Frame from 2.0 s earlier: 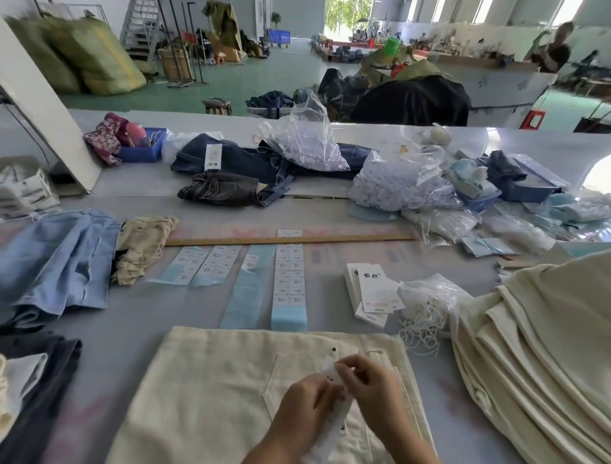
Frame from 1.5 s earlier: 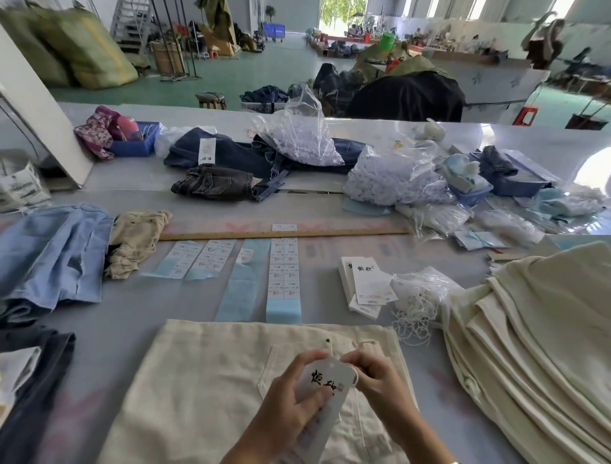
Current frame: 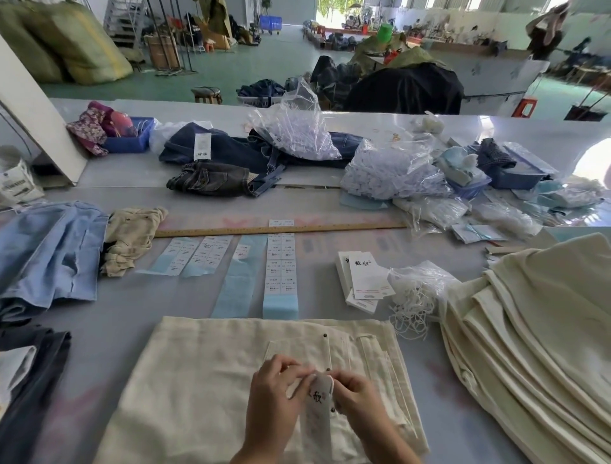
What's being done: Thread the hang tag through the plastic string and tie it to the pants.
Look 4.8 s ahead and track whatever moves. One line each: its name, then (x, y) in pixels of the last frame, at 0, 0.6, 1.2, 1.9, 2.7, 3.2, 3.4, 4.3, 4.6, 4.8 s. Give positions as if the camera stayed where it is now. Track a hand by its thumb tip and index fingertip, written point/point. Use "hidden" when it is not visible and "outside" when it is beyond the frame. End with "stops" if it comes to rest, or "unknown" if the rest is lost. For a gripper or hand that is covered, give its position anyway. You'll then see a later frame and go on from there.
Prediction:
white hang tag: (318, 413) (346, 409) (358, 399) (355, 392) (357, 392) (343, 370) (348, 367) (355, 366) stops
white plastic string: (327, 376) (351, 356) (365, 337) (363, 333) (365, 335) (365, 330) (375, 327) (366, 315) (370, 311) (370, 311)
left hand: (315, 376)/(315, 371) (353, 337)/(353, 349) (358, 332)/(357, 328) (361, 328)/(358, 330) (357, 334)/(367, 331) (355, 322)/(357, 328) (356, 316)/(359, 322) (363, 314)/(365, 318) (367, 313)/(369, 319) (370, 311)/(370, 319)
right hand: (319, 382)/(313, 392) (351, 365)/(348, 366) (373, 349)/(369, 354) (362, 331)/(366, 348) (362, 337)/(363, 347) (382, 339)/(373, 334) (387, 336)/(372, 321) (377, 321)/(367, 317) (379, 306)/(369, 309) (374, 308)/(367, 312)

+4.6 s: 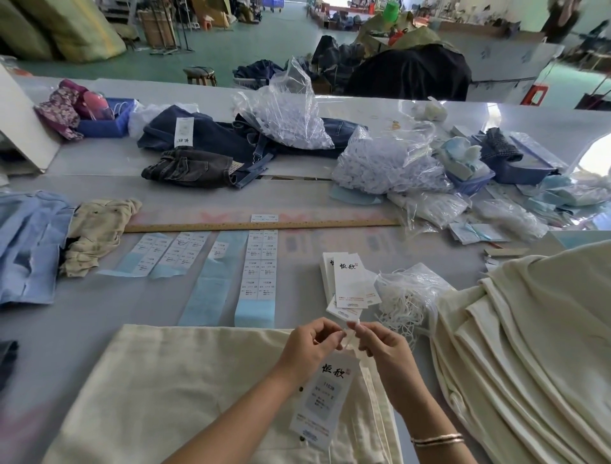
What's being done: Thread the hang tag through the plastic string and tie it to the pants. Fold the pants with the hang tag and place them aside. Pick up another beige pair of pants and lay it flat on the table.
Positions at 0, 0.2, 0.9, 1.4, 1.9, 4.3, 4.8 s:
white hang tag: (325, 395) (324, 395) (320, 401) (319, 403) (317, 417) hidden hidden

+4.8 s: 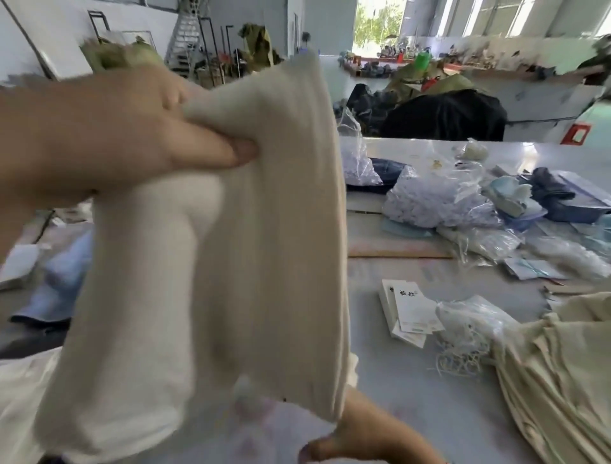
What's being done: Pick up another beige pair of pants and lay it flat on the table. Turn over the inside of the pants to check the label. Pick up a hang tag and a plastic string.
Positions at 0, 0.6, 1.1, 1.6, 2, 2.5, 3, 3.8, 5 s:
beige pants: hidden (326, 405) (315, 418) (308, 421) (294, 430) (293, 428) (290, 428) (295, 427) (307, 430)

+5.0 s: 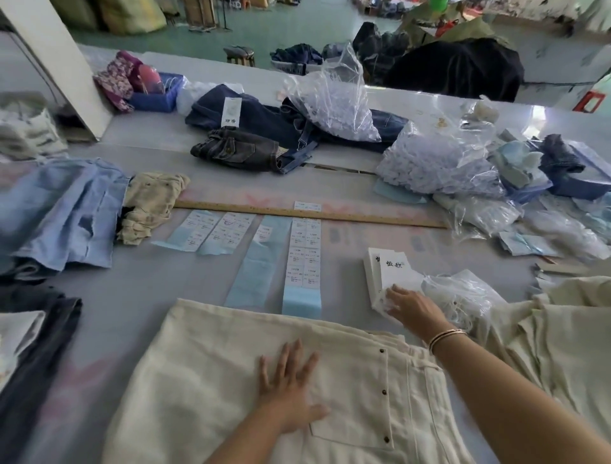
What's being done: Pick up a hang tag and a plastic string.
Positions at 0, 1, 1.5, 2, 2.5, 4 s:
white hang tag: (397, 274) (390, 281) (283, 304) (285, 313) (297, 306) (296, 308)
left hand: (328, 406)/(315, 348) (319, 375)/(316, 345) (282, 297)/(289, 296) (293, 301)/(297, 291) (292, 306)/(297, 292) (291, 307)/(297, 289)
right hand: (388, 307)/(388, 291) (402, 276)/(406, 281) (293, 317)/(294, 317) (380, 306)/(369, 282) (310, 292)/(305, 269) (304, 279)/(307, 278)

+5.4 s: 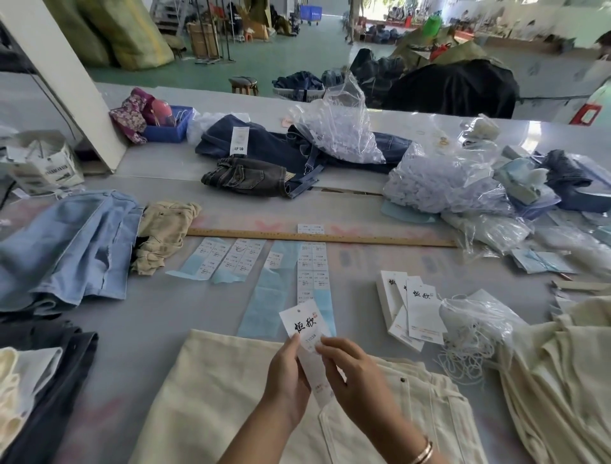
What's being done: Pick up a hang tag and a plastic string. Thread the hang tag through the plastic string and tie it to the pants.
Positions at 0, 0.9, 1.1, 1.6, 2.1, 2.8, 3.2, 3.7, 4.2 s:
white hang tag: (310, 349) (331, 390) (331, 387) (345, 393) (360, 385) (365, 392) (373, 391) (377, 422) (434, 453)
white plastic string: hidden (449, 354) (442, 347) (500, 324) (385, 350) (381, 372) (375, 382) (386, 397) (441, 417)
small white sticker label: (316, 352) (334, 393) (334, 391) (347, 399) hidden hidden hidden hidden hidden
left hand: (299, 333)/(320, 331) (331, 376)/(337, 377) (330, 373)/(337, 373) (349, 382)/(354, 380) (372, 353)/(368, 376) (375, 372)/(348, 380) (370, 385)/(372, 381) (376, 388)/(379, 399) (440, 409)/(445, 414)
right hand: (324, 360)/(316, 351) (448, 361)/(449, 361) (440, 353)/(437, 350) (518, 308)/(516, 312) (386, 355)/(379, 343) (378, 372)/(369, 382) (372, 385)/(361, 385) (419, 404)/(415, 384) (441, 424)/(436, 414)

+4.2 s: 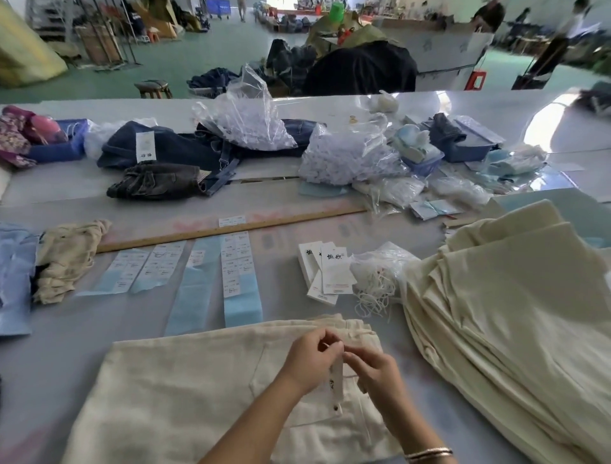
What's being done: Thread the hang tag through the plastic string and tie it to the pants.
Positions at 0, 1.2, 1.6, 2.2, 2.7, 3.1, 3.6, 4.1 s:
white hang tag: (336, 378) (345, 375) (341, 377) (349, 367) (350, 366) (351, 358) (351, 350) (351, 341)
white plastic string: (340, 348) (361, 329) (354, 331) (357, 330) (365, 319) (364, 318) (362, 317) (359, 314)
left hand: (339, 342)/(342, 345) (357, 321)/(352, 325) (346, 323)/(346, 320) (345, 317)/(348, 324) (362, 318)/(363, 325) (360, 319)/(363, 322) stops
right hand: (341, 355)/(334, 346) (361, 332)/(369, 348) (353, 337)/(351, 340) (390, 345)/(381, 336) (377, 321)/(370, 312) (365, 315)/(361, 304) (359, 312)/(358, 302) (357, 314)/(357, 304)

